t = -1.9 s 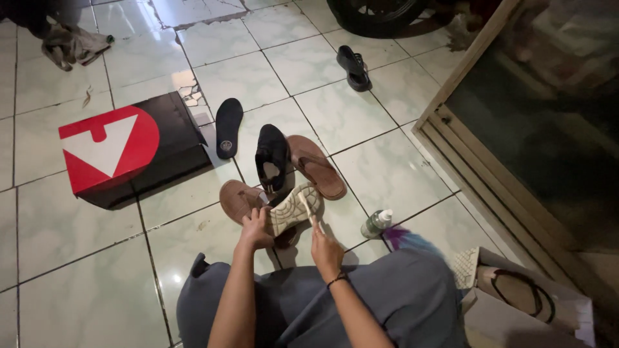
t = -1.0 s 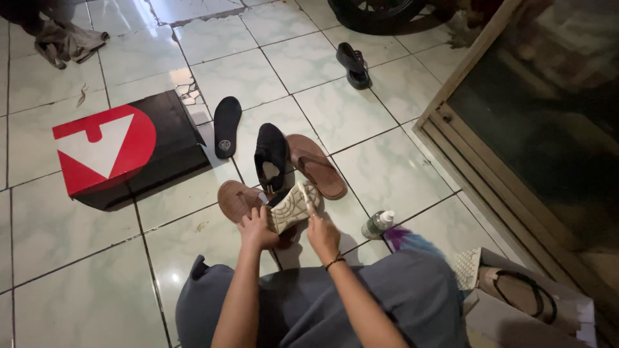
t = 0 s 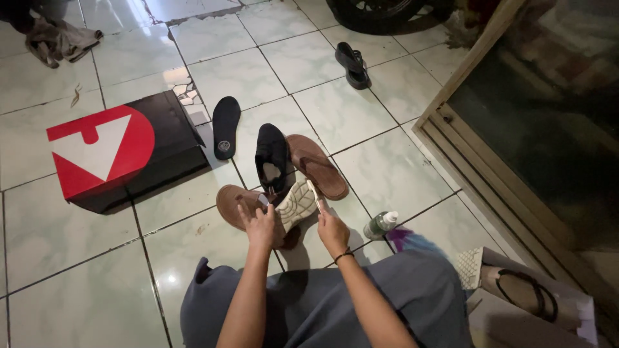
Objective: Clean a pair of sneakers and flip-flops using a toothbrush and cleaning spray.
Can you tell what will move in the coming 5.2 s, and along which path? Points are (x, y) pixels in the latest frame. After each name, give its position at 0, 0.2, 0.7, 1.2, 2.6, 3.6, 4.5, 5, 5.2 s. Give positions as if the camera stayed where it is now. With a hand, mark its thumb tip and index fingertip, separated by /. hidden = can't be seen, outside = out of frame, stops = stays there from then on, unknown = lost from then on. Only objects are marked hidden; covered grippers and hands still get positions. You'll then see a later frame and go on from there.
black sneaker with white sole: (293, 207) (294, 206) (296, 204) (296, 204) (278, 203) (283, 209) (285, 203) (296, 205) (300, 207)
toothbrush: (315, 197) (316, 202) (324, 199) (316, 209) (299, 201) (292, 207) (269, 202) (290, 207) (307, 210)
left hand: (266, 218)/(269, 207) (266, 215)/(267, 204) (268, 214)/(270, 202) (284, 233)/(267, 195) (262, 194)/(237, 193) (271, 196)/(241, 185) (272, 197)/(251, 184) (275, 198)/(251, 188) (275, 199)/(253, 190)
right hand: (319, 215)/(320, 200) (319, 223)/(320, 206) (324, 213)/(326, 200) (319, 232)/(321, 215) (302, 230)/(307, 209) (292, 238)/(298, 216) (281, 230)/(279, 208) (298, 236)/(298, 215) (312, 237)/(315, 218)

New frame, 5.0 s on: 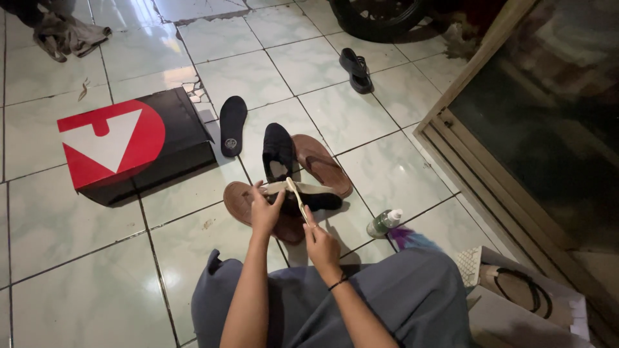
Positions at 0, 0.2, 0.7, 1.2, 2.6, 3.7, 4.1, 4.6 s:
toothbrush: (298, 198) (314, 202) (314, 205) (325, 203) (332, 199) (319, 212) (306, 214) (307, 214)
left hand: (283, 191)/(260, 180) (283, 192)/(261, 183) (295, 201)/(269, 188) (285, 196)/(256, 185) (279, 212)/(281, 188) (273, 200)/(269, 200) (273, 200)/(269, 196) (274, 199)/(271, 195)
right hand: (305, 226)/(306, 206) (317, 229)/(321, 210) (316, 231)/(319, 211) (323, 229)/(329, 211) (331, 219)/(335, 203) (324, 235)/(323, 217) (311, 237)/(310, 217) (310, 236)/(312, 216)

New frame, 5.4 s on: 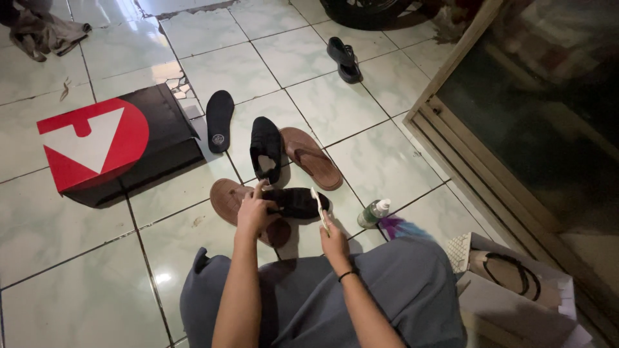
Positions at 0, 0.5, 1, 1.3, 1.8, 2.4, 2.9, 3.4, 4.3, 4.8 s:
black sneaker with white sole: (292, 203) (290, 194) (286, 189) (286, 187) (258, 162) (229, 170) (231, 163) (235, 160) outside outside
black sneaker with white sole: (265, 150) (265, 150) (265, 150) (265, 150) (265, 150) (265, 150) (249, 131) (256, 137) outside outside
toothbrush: (320, 209) (310, 201) (294, 199) (303, 192) (312, 188) (292, 198) hidden hidden (319, 192) (319, 192)
left hand: (276, 219)/(277, 209) (274, 194)/(270, 192) (267, 192)/(263, 195) (269, 190)/(264, 195) (237, 179)/(235, 185) (238, 192)/(229, 187) (246, 187)/(239, 177) (256, 187)/(239, 183) outside outside
right hand: (320, 227)/(324, 210) (314, 227)/(317, 207) (303, 225)/(301, 205) (308, 217)/(309, 198) (310, 209)/(316, 193) (293, 215)/(295, 194) (260, 185)/(260, 161) (271, 177)/(275, 176) outside outside

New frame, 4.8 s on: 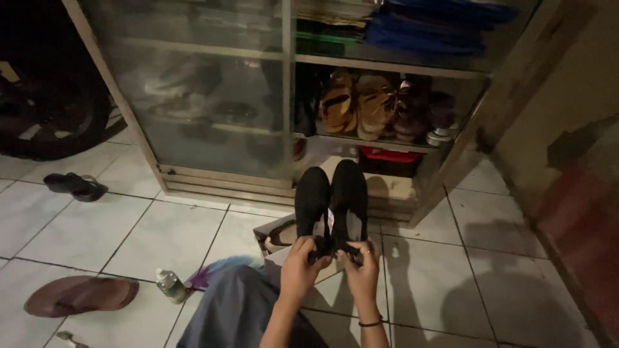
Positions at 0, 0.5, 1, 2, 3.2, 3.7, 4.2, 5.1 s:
black sneaker with white sole: (312, 210) (311, 215) (309, 216) (310, 204) (316, 198) (311, 205) (311, 172) (311, 168)
black sneaker with white sole: (349, 205) (341, 199) (345, 184) hidden hidden (340, 183) (338, 159) (333, 145)
left hand: (328, 258)/(317, 247) (320, 257)/(310, 247) (317, 253)/(310, 240) (327, 251)/(308, 241) (320, 244)/(308, 231) (317, 239)/(311, 226) (318, 199)/(313, 190) (314, 199)/(314, 183)
right hand: (340, 250)/(348, 245) (338, 234)/(345, 229) (338, 205)/(344, 199) (337, 236)/(337, 219) (328, 244)/(333, 220) (324, 236)/(327, 221) (334, 197)/(341, 174) (329, 199)/(336, 185)

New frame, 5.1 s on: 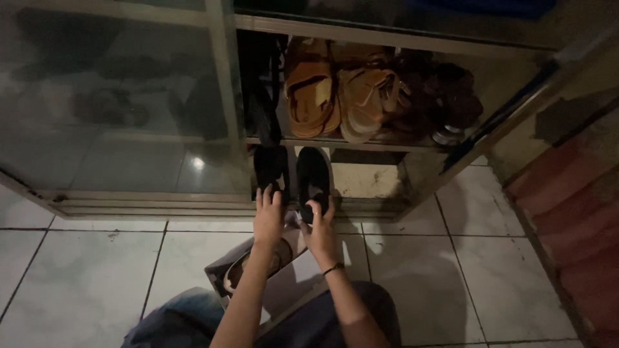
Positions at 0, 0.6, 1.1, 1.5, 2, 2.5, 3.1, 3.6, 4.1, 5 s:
black sneaker with white sole: (271, 174) (270, 186) (269, 193) (278, 189) (282, 188) (326, 203) (345, 195) (337, 182) (371, 166) (364, 167)
black sneaker with white sole: (313, 181) (310, 187) (343, 182) (343, 177) (359, 172) (361, 180) stops
left hand: (280, 214)/(277, 195) (288, 235)/(287, 218) (281, 238)/(275, 228) (281, 240)/(280, 229) (282, 243)/(284, 229) (315, 241)/(304, 235) (319, 238)/(306, 217) (344, 228)/(338, 215) (381, 207)/(388, 186) (337, 188)/(350, 164)
right hand: (301, 218)/(309, 201) (328, 219)/(323, 204) (373, 196)/(375, 180) (363, 187)/(361, 178) (380, 184)/(379, 174) (339, 225)/(331, 216) (351, 214)/(349, 205) (364, 208)/(344, 199) (398, 180)/(408, 172) (388, 175)/(388, 158)

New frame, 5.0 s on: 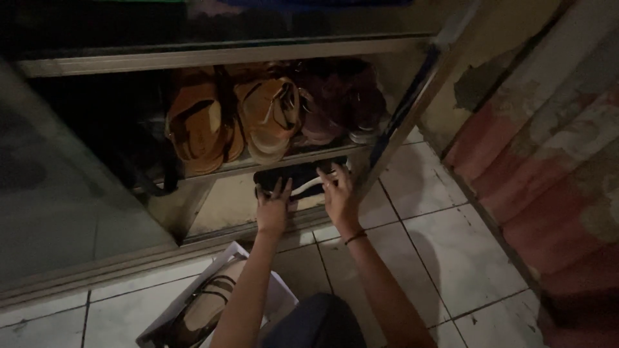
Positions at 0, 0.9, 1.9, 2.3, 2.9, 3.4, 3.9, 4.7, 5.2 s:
left hand: (282, 206)/(290, 178) (295, 213)/(269, 190) outside outside outside unknown
right hand: (326, 184)/(322, 168) (334, 216)/(329, 203) (188, 339)/(173, 319) outside/(136, 336) outside outside outside outside outside

